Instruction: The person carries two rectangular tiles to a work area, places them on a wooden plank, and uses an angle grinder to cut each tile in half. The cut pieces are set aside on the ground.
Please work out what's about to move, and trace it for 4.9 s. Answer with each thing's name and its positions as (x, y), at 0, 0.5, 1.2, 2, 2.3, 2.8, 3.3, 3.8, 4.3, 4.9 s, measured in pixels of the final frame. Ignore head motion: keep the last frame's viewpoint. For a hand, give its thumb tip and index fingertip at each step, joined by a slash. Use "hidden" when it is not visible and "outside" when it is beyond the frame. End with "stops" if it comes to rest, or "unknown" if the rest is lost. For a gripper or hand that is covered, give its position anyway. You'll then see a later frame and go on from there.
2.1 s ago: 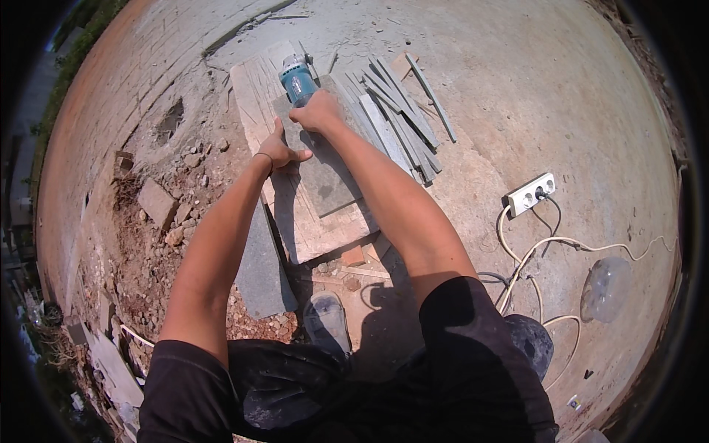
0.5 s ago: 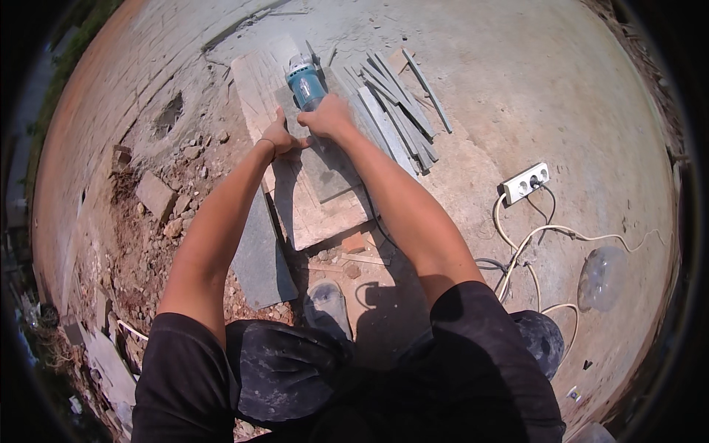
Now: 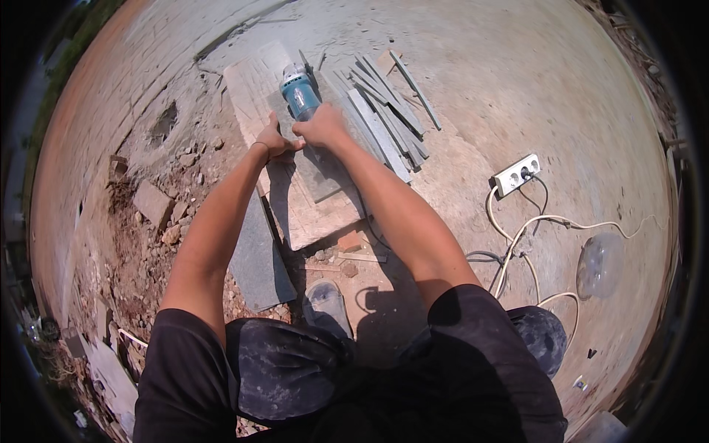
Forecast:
teal angle grinder: (300, 94) (301, 100) (310, 112) (316, 126) (319, 132) (326, 143) (333, 159) (342, 173) (348, 186) (353, 194)
right hand: (295, 130)/(322, 114) (299, 137)/(327, 120) (300, 146)/(334, 132) (314, 163)/(341, 146) (317, 171)/(345, 152) (324, 182)/(351, 164) (333, 198)/(358, 180) (343, 216)/(368, 198) (351, 231)/(374, 209) (357, 238)/(377, 216)

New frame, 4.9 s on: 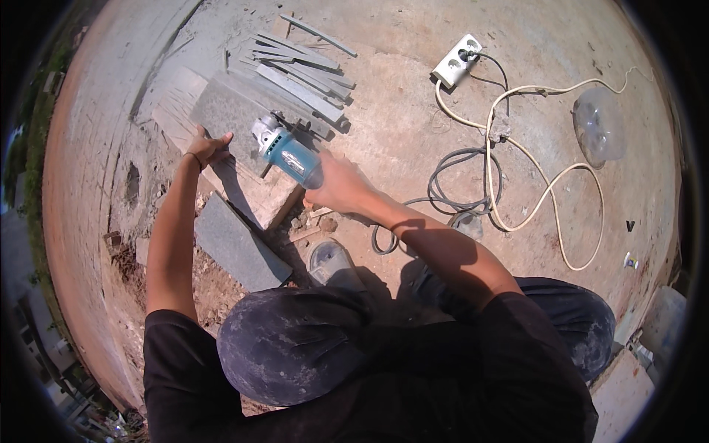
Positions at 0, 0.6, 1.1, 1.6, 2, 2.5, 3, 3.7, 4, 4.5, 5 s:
teal angle grinder: (290, 154) (294, 159) (295, 155) (288, 151) (280, 145) (272, 140) (280, 146) (291, 154) (283, 148) (271, 139) (263, 133)
right hand: (311, 191)/(326, 163) (311, 199)/(327, 166) (308, 197)/(331, 166) (309, 189)/(326, 161) (300, 182)/(317, 154) (295, 175)/(310, 151) (302, 183)/(319, 156) (314, 190)/(328, 165) (304, 185)/(320, 158) (291, 174)/(309, 149) (283, 167)/(301, 143)

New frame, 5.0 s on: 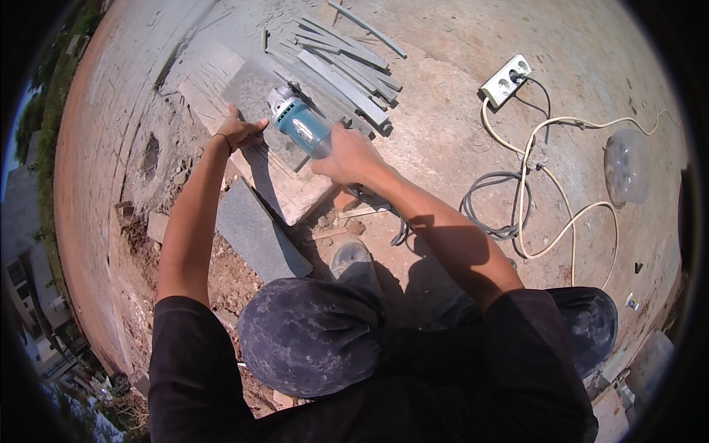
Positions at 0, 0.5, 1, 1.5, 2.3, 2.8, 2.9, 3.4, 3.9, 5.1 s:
teal angle grinder: (302, 125) (293, 117) (286, 111) (278, 102) (263, 90) (254, 84) (252, 83) (246, 78) (240, 71) (241, 72)
right hand: (320, 165)/(341, 141) (309, 156)/(331, 132) (302, 150)/(322, 123) (293, 142)/(313, 116) (266, 128)/(297, 101) (264, 120)/(287, 97) (263, 118)/(285, 97) (255, 112)/(276, 91) (249, 103)/(269, 86) (250, 102)/(267, 84)

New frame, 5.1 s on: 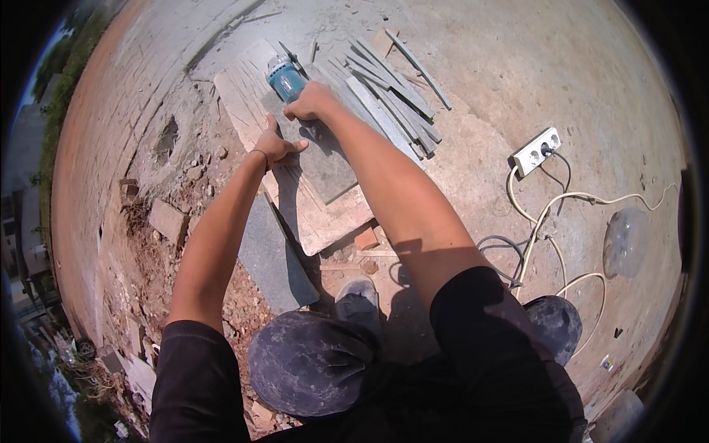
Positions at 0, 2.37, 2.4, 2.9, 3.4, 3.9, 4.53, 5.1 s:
teal angle grinder: (286, 82) (299, 90) (297, 90) (298, 93) (299, 97) (301, 99) (304, 102) (307, 105)
right hand: (289, 117)/(309, 101) (299, 129)/(322, 111) (299, 128)/(323, 112) (299, 132)/(323, 112) (300, 135)/(323, 115) (302, 137)/(327, 120) (306, 140)/(330, 126) (305, 148)/(331, 127)

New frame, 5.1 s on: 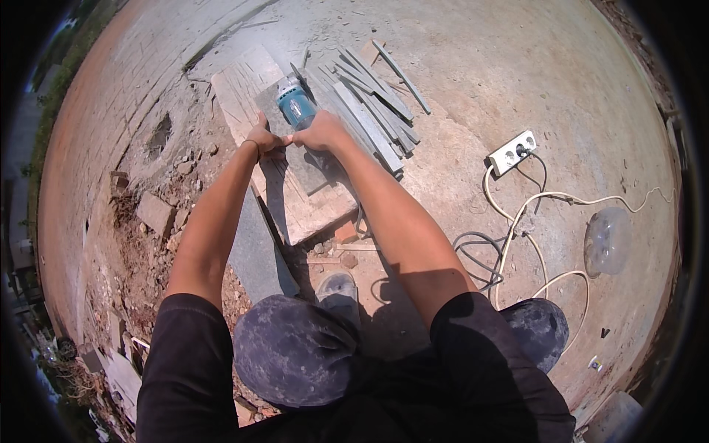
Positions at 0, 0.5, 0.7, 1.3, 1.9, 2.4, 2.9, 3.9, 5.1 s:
teal angle grinder: (295, 105) (297, 109) (296, 110) (300, 114) (301, 118) (304, 121) (305, 125) (310, 132) (316, 141)
right hand: (290, 145)/(316, 128) (293, 146)/(319, 132) (292, 147)/(318, 131) (299, 152)/(322, 134) (302, 157)/(323, 138) (305, 162)/(326, 142) (308, 166)/(328, 148) (312, 173)/(332, 156) (321, 184)/(343, 164)

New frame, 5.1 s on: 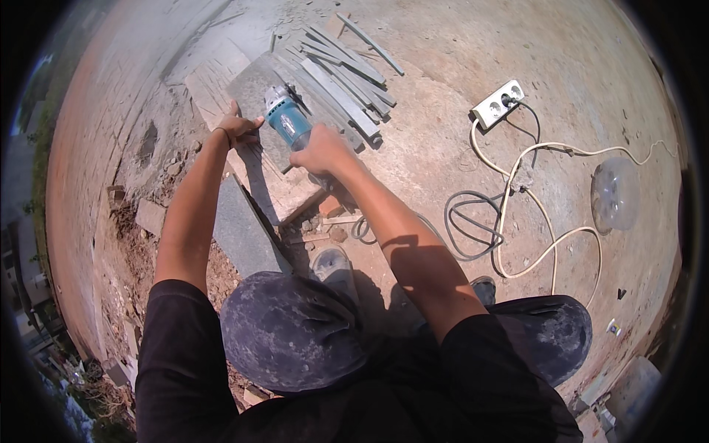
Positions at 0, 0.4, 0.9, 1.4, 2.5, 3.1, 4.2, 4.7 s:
teal angle grinder: (287, 119) (289, 122) (289, 125) (292, 130) (295, 132) (299, 137) (305, 146) (307, 149)
left hand: (263, 121)/(231, 102) (263, 120)/(231, 103) (262, 120)/(230, 103) (263, 118)/(230, 102) (280, 146)/(240, 120) (283, 146)/(241, 120) (277, 146)/(240, 119) (276, 146)/(240, 118)
right hand: (296, 160)/(319, 138) (297, 160)/(321, 140) (297, 164)/(320, 144) (299, 172)/(323, 150) (302, 174)/(326, 152) (306, 178)/(330, 156) (312, 187)/(335, 167) (315, 192)/(340, 169)

